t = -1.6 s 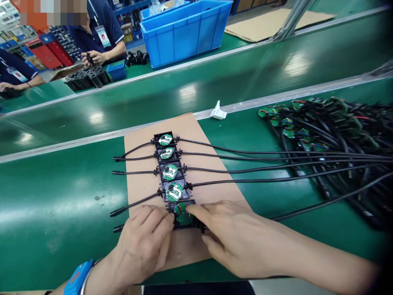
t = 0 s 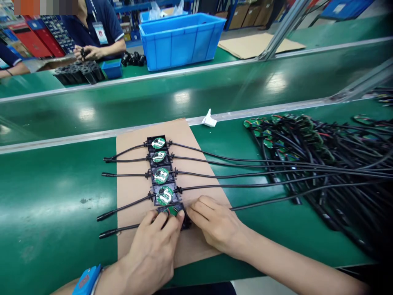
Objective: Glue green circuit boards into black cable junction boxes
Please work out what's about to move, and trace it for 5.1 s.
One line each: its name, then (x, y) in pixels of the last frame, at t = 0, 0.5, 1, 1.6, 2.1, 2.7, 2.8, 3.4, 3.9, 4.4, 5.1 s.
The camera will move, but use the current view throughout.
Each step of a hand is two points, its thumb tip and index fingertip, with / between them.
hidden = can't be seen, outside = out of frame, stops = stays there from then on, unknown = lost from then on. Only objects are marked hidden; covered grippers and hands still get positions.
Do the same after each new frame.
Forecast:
black junction box with cabled circuit board: (175, 216) (176, 231) stops
left hand: (171, 245)/(185, 217) (142, 202)/(147, 202) (149, 197)/(154, 201) (147, 194)/(151, 203) (144, 193)/(147, 195) (145, 212)/(156, 194) (148, 206)/(158, 193) (156, 207)/(166, 209) (159, 212)/(176, 196) (157, 211)/(175, 197) (158, 214)/(177, 199)
right hand: (198, 217)/(192, 224) (199, 198)/(191, 201) (194, 202)/(187, 205) (177, 208)/(169, 198) (176, 211)/(169, 199) (182, 204)/(174, 198) (188, 203)/(180, 198) (186, 200)/(188, 208) (183, 199)/(187, 209) (185, 191)/(183, 197) (186, 194)/(189, 204)

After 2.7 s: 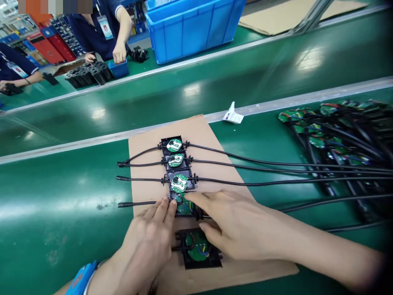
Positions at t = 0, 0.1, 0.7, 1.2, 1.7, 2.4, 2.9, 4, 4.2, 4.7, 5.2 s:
black junction box with cabled circuit board: (184, 206) (183, 205) (187, 205) (188, 205) (187, 203) (188, 210) (188, 215) stops
left hand: (163, 225)/(174, 203) (167, 221)/(177, 203) (175, 220)/(187, 222) (179, 225)/(197, 208) (177, 224)/(196, 209) (178, 229)/(200, 212) (155, 186)/(159, 187) (161, 180)/(166, 183) (159, 183)/(167, 183) (155, 188)/(169, 177) (173, 192)/(182, 188)
right hand: (207, 219)/(196, 211) (214, 219)/(203, 212) (211, 214)/(213, 223) (206, 213)/(211, 223) (208, 202)/(206, 208) (211, 207)/(214, 219) (221, 189)/(210, 194) (190, 193)/(183, 183) (191, 192)/(186, 185) (190, 192)/(189, 191) (205, 191)/(204, 192)

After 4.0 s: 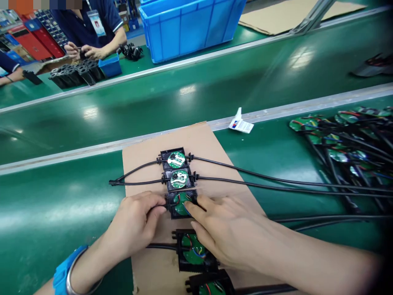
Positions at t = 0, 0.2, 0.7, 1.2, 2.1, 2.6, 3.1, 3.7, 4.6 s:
black junction box with cabled circuit board: (182, 203) (182, 204) (182, 205) (184, 203) (187, 204) (191, 216) (188, 223) stops
black junction box with cabled circuit board: (179, 179) (179, 179) (179, 179) (179, 179) (179, 179) (179, 179) (180, 183) (178, 181) (179, 192)
left hand: (161, 205)/(167, 208) (159, 211)/(168, 207) (154, 216)/(170, 200) (176, 222)/(186, 215) (174, 224)/(195, 204) (177, 232)/(200, 214) (151, 189)/(158, 188) (157, 186)/(160, 190) (157, 196)/(164, 198)
right hand: (197, 221)/(186, 206) (198, 221)/(190, 209) (197, 221)/(194, 218) (216, 222)/(214, 223) (207, 201)/(206, 206) (212, 204)/(211, 215) (217, 194)/(215, 200) (196, 186)/(189, 184) (194, 202)/(186, 194)

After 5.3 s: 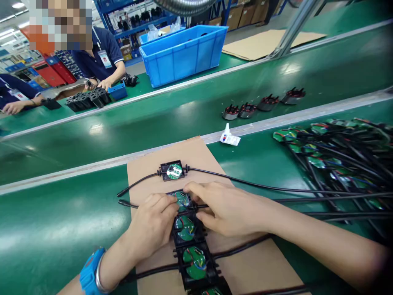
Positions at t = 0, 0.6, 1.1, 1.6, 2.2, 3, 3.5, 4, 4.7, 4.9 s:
black junction box with cabled circuit board: (173, 170) (173, 170) (173, 170) (173, 170) (173, 170) (171, 175) (171, 173) (170, 173) (169, 178) (169, 179)
left hand: (175, 213)/(182, 209) (174, 219)/(183, 213) (175, 218)/(183, 215) (176, 216)/(187, 207) (174, 219)/(191, 205) (149, 175)/(152, 180) (155, 172)/(156, 176) (155, 173)/(156, 181) (156, 179)/(154, 183) (152, 182)/(157, 175)
right hand: (203, 212)/(193, 203) (202, 204)/(203, 213) (194, 197)/(205, 207) (203, 205)/(206, 210) (198, 199)/(198, 206) (191, 178)/(200, 187) (184, 175)/(188, 180) (179, 179)/(177, 180) (179, 186)/(176, 185) (179, 187)/(179, 187)

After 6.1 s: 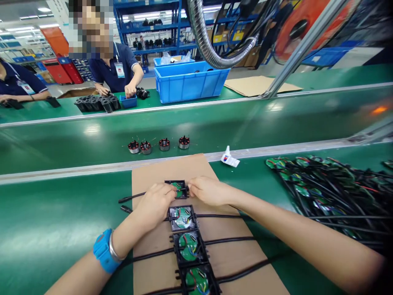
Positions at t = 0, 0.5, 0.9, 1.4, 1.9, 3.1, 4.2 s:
black junction box with cabled circuit board: hidden hidden hidden hidden hidden (187, 221) (178, 133)
black junction box with cabled circuit board: (198, 281) (198, 281) (198, 281) (198, 281) (198, 281) (181, 196) (174, 125)
black junction box with cabled circuit board: (189, 247) (189, 247) (189, 247) (189, 247) (189, 247) (189, 247) (180, 143)
left hand: (172, 198)/(177, 197) (168, 200)/(182, 191) (168, 199)/(183, 192) (167, 199)/(182, 188) (157, 187)/(159, 189) (151, 225)/(146, 225) (159, 137)/(157, 131)
right hand: (191, 185)/(192, 195) (190, 192)/(189, 191) (191, 187)/(188, 189) (191, 188)/(187, 192) (172, 194)/(169, 190) (222, 220)/(211, 199) unknown

